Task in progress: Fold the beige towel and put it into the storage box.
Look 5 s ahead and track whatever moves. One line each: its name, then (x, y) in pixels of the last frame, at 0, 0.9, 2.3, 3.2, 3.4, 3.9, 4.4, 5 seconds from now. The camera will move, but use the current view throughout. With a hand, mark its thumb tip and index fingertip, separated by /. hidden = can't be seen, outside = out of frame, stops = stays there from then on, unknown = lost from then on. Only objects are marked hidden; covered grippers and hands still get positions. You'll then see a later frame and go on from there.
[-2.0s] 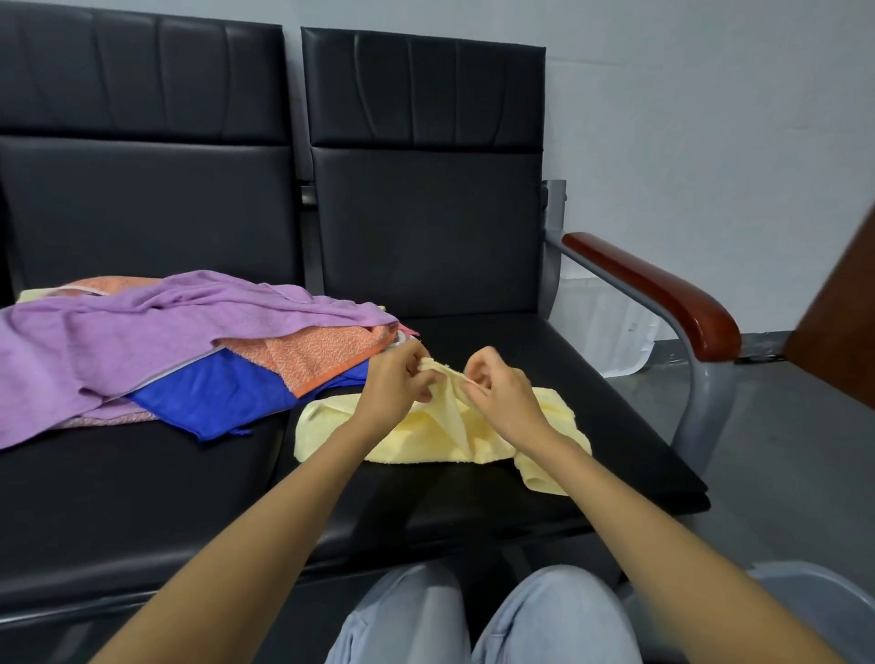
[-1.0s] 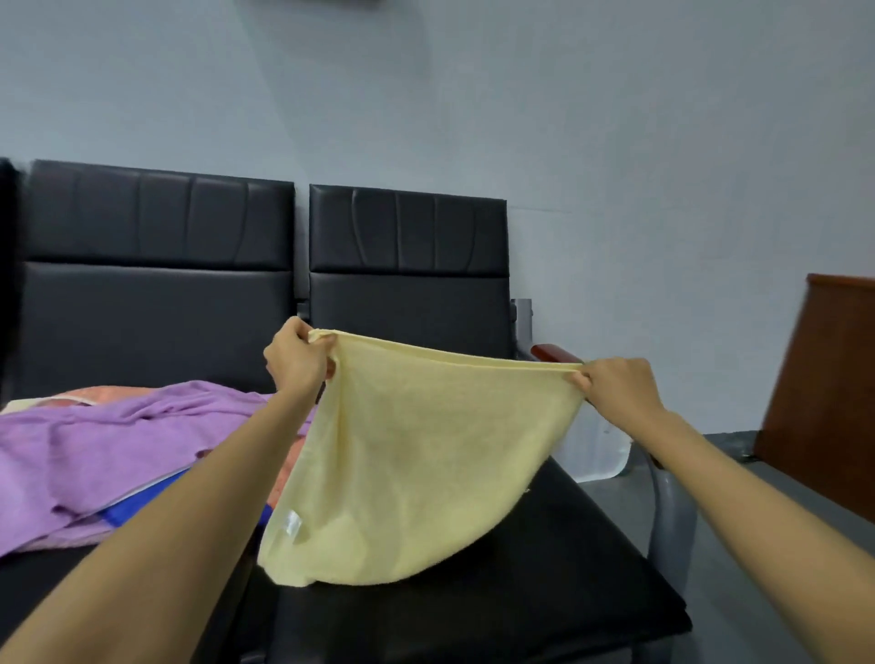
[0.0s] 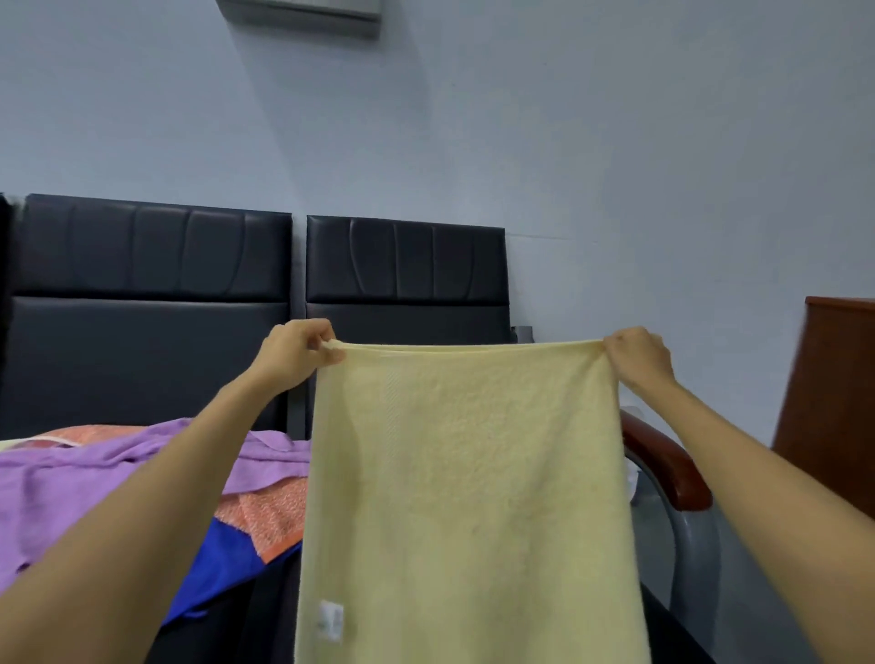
pale yellow-beige towel: (469, 500) (488, 600) (485, 589) (496, 613) (495, 608) (485, 611) outside outside
left hand: (339, 351)/(328, 356) (358, 611)/(348, 618) (371, 542)/(345, 547) (456, 537)/(463, 519) (471, 549)/(474, 531) (431, 589)/(416, 547) (589, 617)/(594, 600) outside
right hand: (621, 345)/(623, 359) (648, 605)/(651, 592) (443, 545)/(450, 521) (509, 561)/(515, 574) (508, 560)/(530, 547) (514, 570)/(547, 546) (703, 663)/(674, 626) outside

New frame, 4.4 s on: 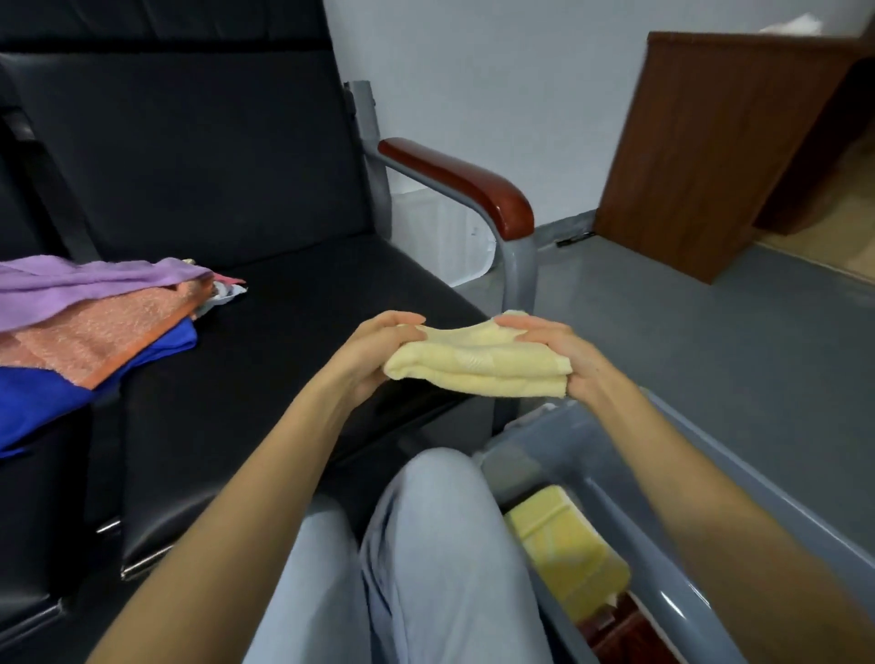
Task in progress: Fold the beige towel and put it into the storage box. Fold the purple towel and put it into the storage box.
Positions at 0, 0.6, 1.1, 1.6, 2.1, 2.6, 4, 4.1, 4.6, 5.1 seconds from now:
pale yellow-beige towel: (477, 359) (716, 652) outside outside outside outside hidden hidden hidden hidden
purple towel: (68, 283) (68, 283) (68, 283) (68, 283) (68, 283) (68, 283) (68, 283) (68, 283) outside outside
left hand: (423, 335)/(430, 323) (651, 580)/(670, 591) (651, 631)/(638, 617) (592, 617)/(578, 614) (587, 623)/(573, 615) (588, 621)/(576, 612) (12, 394)/outside outside outside outside
right hand: (512, 342)/(493, 323) (758, 654)/(737, 643) outside outside outside outside (125, 365)/(111, 346) (65, 350)/(55, 321) (42, 280)/(5, 313) (244, 323)/(242, 307)

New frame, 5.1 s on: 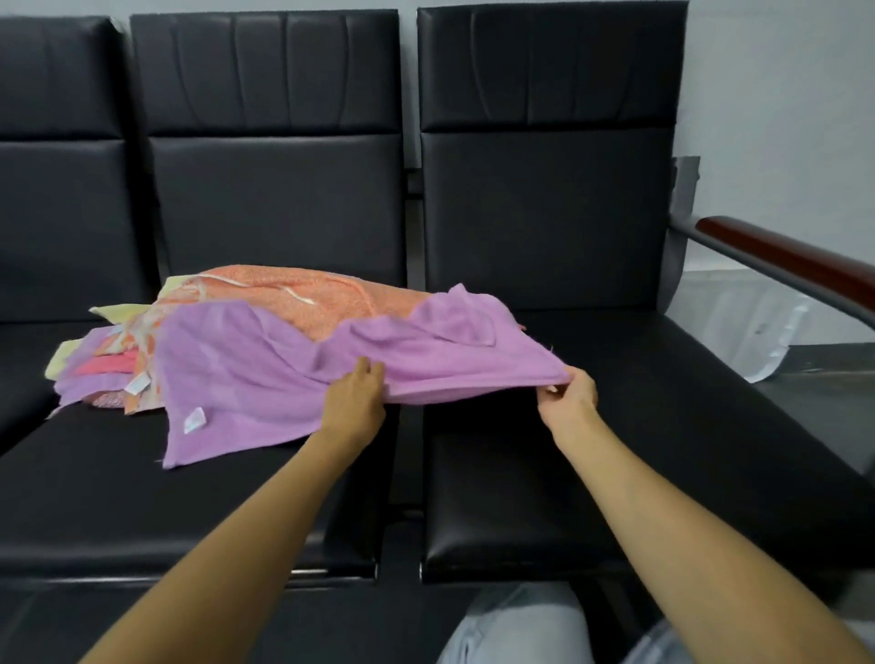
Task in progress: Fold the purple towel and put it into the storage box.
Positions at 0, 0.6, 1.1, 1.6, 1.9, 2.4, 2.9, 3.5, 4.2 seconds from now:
purple towel: (342, 363) (613, 426) (645, 450) (668, 454) (677, 457) (681, 463) (682, 461) (620, 351) (657, 239)
left hand: (361, 395)/(370, 373) (620, 440)/(616, 426) (526, 467)/(545, 454) (511, 449)/(534, 432) (516, 430)/(526, 426) (541, 433)/(537, 412) (539, 431)/(543, 431) (493, 241)/(496, 238) (438, 114)/(436, 111)
right hand: (551, 379)/(558, 364) (779, 309)/(764, 317) (700, 432)/(701, 442) (593, 444)/(575, 424) (601, 430)/(606, 410) (569, 420)/(559, 418) (598, 437)/(590, 430) (773, 356)/(746, 369) outside

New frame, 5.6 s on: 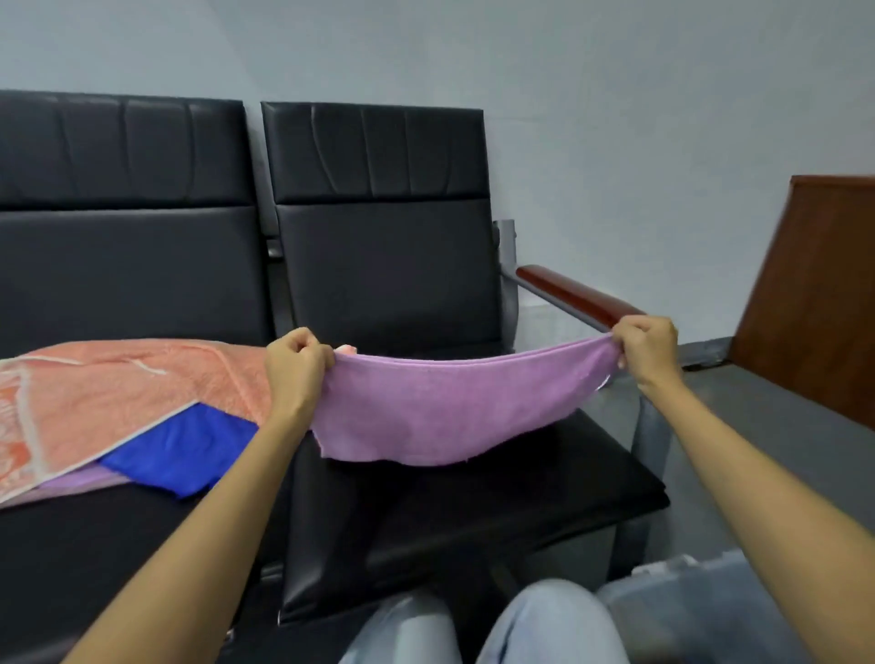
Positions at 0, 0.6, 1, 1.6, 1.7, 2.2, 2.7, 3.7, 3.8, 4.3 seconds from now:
purple towel: (458, 404) (457, 458) (455, 461) (449, 437) (450, 447) (450, 445) (443, 457) (483, 466) (481, 468) (588, 495)
left hand: (322, 365)/(313, 362) (322, 413)/(332, 408) (379, 456)/(372, 442) (352, 411)/(345, 409) (358, 425)/(347, 421) (351, 412)/(341, 419) (394, 362)/(390, 366) (440, 443)/(427, 439) (422, 453)/(409, 441) (519, 464)/(532, 457)
right hand: (614, 336)/(613, 353) (572, 381)/(570, 398) (559, 415)/(556, 406) (560, 393)/(552, 390) (557, 409)/(548, 400) (434, 432)/(436, 411) (414, 412)/(390, 425) (529, 441)/(549, 442) (525, 443)/(546, 463) (611, 480)/(600, 452)

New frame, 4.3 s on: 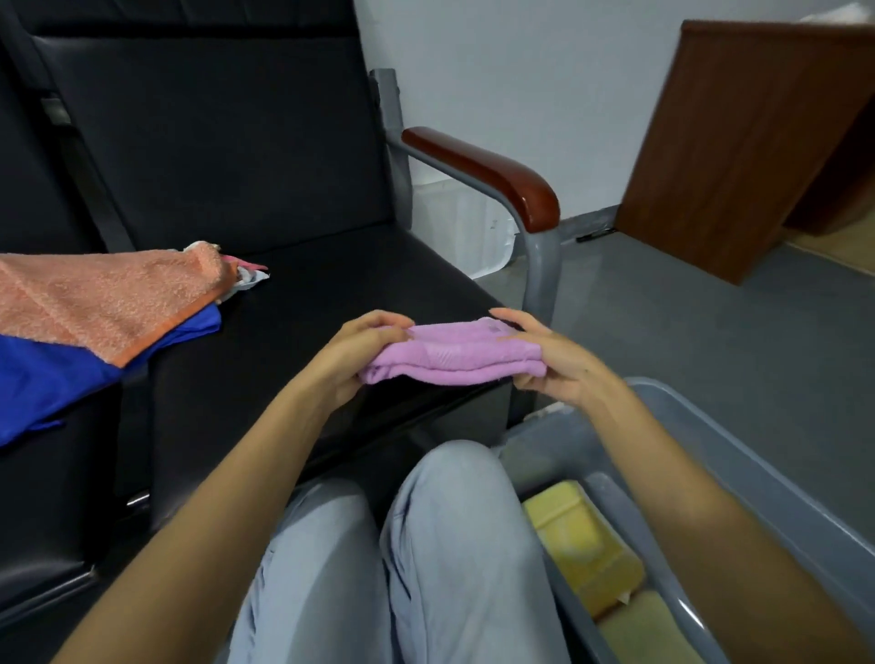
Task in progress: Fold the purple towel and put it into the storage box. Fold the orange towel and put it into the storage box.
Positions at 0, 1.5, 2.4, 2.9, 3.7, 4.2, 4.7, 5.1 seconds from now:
purple towel: (455, 352) outside outside outside hidden hidden hidden hidden
orange patterned towel: (103, 298) (103, 298) (103, 298) (103, 298) (103, 298) outside outside (156, 374)
left hand: (405, 339)/(417, 330) (607, 651)/(605, 642) (600, 642)/(596, 632) (596, 413)/(609, 407) (115, 362)/(119, 336) (89, 285)/(85, 289) (244, 351)/(215, 329) (294, 329)/(296, 316)
right hand: (497, 340)/(487, 315) outside outside (635, 455)/(622, 453) (185, 358)/(162, 354) (166, 328)/(168, 272) (296, 293)/(279, 282) (441, 301)/(445, 293)

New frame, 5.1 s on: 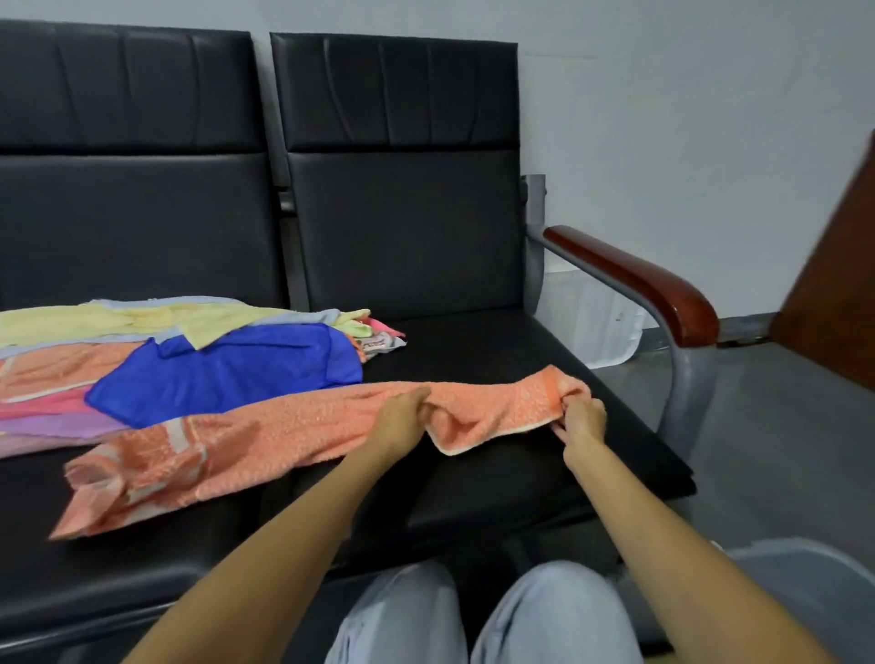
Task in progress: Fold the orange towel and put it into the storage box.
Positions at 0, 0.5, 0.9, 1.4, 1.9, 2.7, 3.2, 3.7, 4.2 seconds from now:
orange patterned towel: (321, 429) (406, 420) (413, 408) (437, 387) (420, 386) (416, 393) (403, 417) (385, 417) (392, 410)
left hand: (424, 402)/(427, 389) (476, 455)/(474, 424) (417, 388)/(414, 411) (396, 361)/(393, 341) (368, 403)/(369, 400) (350, 447)/(359, 416) (367, 401)/(390, 370) (347, 399)/(361, 412) (363, 413)/(376, 382)
right hand: (568, 400)/(573, 392) (580, 411)/(606, 403) (556, 391)/(569, 393) (557, 385)/(551, 358) (533, 400)/(533, 401) (464, 391)/(461, 391) (420, 391)/(407, 391) (397, 391)/(392, 378) (375, 384)/(374, 390)

